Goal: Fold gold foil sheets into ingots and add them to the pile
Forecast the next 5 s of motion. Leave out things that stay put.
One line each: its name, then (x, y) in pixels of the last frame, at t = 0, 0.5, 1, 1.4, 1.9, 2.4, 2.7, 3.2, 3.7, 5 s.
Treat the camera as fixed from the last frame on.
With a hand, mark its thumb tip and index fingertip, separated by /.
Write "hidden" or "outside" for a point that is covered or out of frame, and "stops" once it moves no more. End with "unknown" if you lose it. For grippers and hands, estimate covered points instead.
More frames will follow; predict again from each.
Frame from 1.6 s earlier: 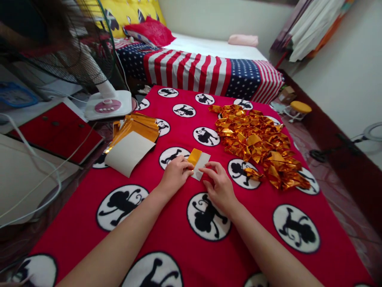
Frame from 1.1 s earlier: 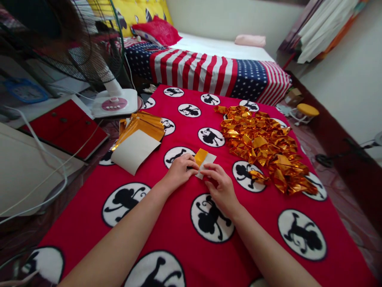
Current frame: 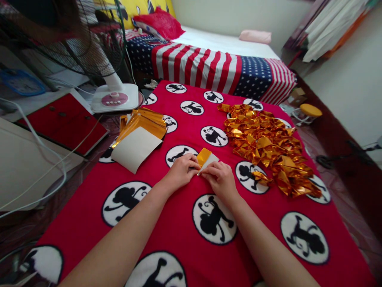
right hand: (202, 173)/(200, 174) (202, 171)/(202, 172) (203, 170)/(204, 173) (205, 169)/(205, 172) (205, 169)/(206, 172) (204, 168)/(206, 172) (205, 169)/(207, 171) (205, 169)/(207, 172) (205, 168)/(207, 172) (208, 164)/(209, 166)

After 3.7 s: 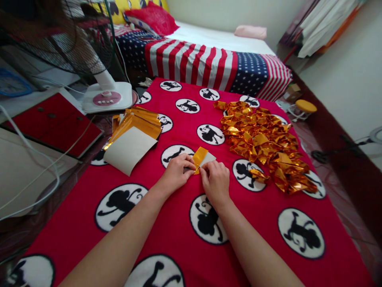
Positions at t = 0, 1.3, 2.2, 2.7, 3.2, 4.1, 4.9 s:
left hand: (194, 170)/(198, 171) (197, 169)/(202, 169) (197, 169)/(202, 169) (197, 170)/(199, 169) (197, 169)/(198, 169) (191, 157)/(190, 159) (193, 163)/(191, 164)
right hand: (202, 168)/(204, 171) (205, 164)/(206, 165) (203, 164)/(203, 164) (202, 164)/(203, 166) (202, 164)/(203, 166) (201, 165)/(203, 166) (207, 162)/(208, 161)

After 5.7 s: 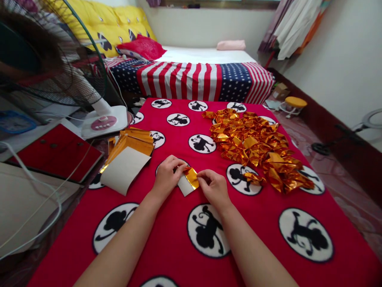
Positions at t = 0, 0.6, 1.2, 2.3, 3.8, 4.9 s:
left hand: (186, 165)/(187, 167) (185, 177)/(187, 177) (185, 183)/(191, 183) (188, 187)/(189, 189) (186, 183)/(186, 187) (186, 184)/(187, 188)

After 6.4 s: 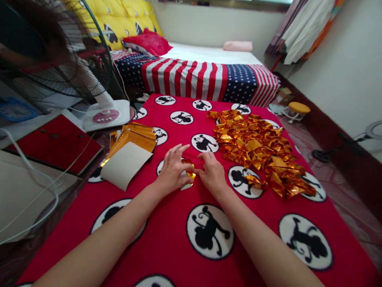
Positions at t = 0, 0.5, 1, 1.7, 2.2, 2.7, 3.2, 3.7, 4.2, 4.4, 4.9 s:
left hand: (193, 179)/(193, 172) (177, 177)/(193, 179) (178, 181)/(191, 182) (183, 183)/(187, 182) (184, 184)/(187, 184) (185, 179)/(183, 182) (185, 179)/(181, 181) (186, 178)/(188, 178) stops
right hand: (199, 168)/(198, 160) (192, 186)/(190, 182) (194, 184)/(191, 183) (195, 181)/(191, 181) (193, 181)/(192, 180) (193, 182)/(192, 180) (193, 182)/(192, 180) (194, 182)/(192, 180) (194, 182)/(192, 180) stops

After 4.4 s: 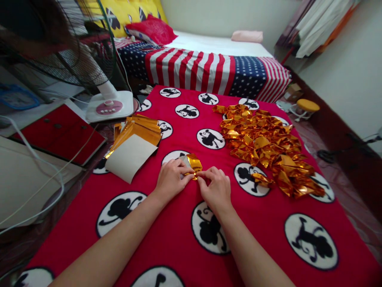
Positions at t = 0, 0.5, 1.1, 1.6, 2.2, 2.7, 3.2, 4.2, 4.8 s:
left hand: (193, 174)/(194, 172) (192, 174)/(194, 173) (188, 170)/(191, 170) (177, 169)/(180, 169) (181, 170)/(184, 159) (186, 176)/(192, 171) (190, 176)/(195, 172) (192, 179)/(196, 176) (191, 179)/(196, 176)
right hand: (199, 176)/(197, 175) (196, 176)/(198, 176) (201, 178)/(198, 175) (203, 174)/(198, 173) (204, 173)/(197, 176) (203, 173)/(202, 174) (208, 173)/(203, 173) (207, 170)/(204, 170) (205, 168)/(204, 171)

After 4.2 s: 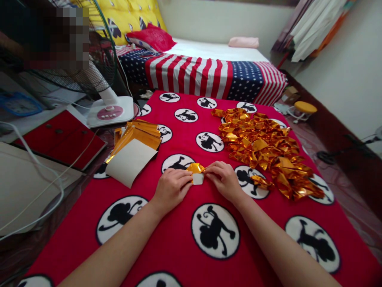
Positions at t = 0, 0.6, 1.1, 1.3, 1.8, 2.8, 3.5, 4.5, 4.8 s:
small folded gold foil sheet: (196, 173) (196, 173) (196, 171) (196, 169) (195, 168) (194, 168) (194, 168) (196, 167) (199, 163)
left hand: (191, 182)/(195, 179) (190, 182)/(195, 179) (190, 179)/(194, 177) (190, 176)/(193, 175) (191, 172)/(192, 172) (188, 168)/(186, 171) (188, 167)/(184, 171) (189, 166)/(186, 167) (191, 162)/(191, 165)
right hand: (206, 174)/(204, 173) (204, 171)/(203, 174) (206, 176)/(202, 176) (205, 178)/(203, 176) (203, 170)/(204, 173) (202, 167)/(203, 170) (203, 166)/(205, 170) (206, 166)/(206, 169) (208, 164)/(206, 164)

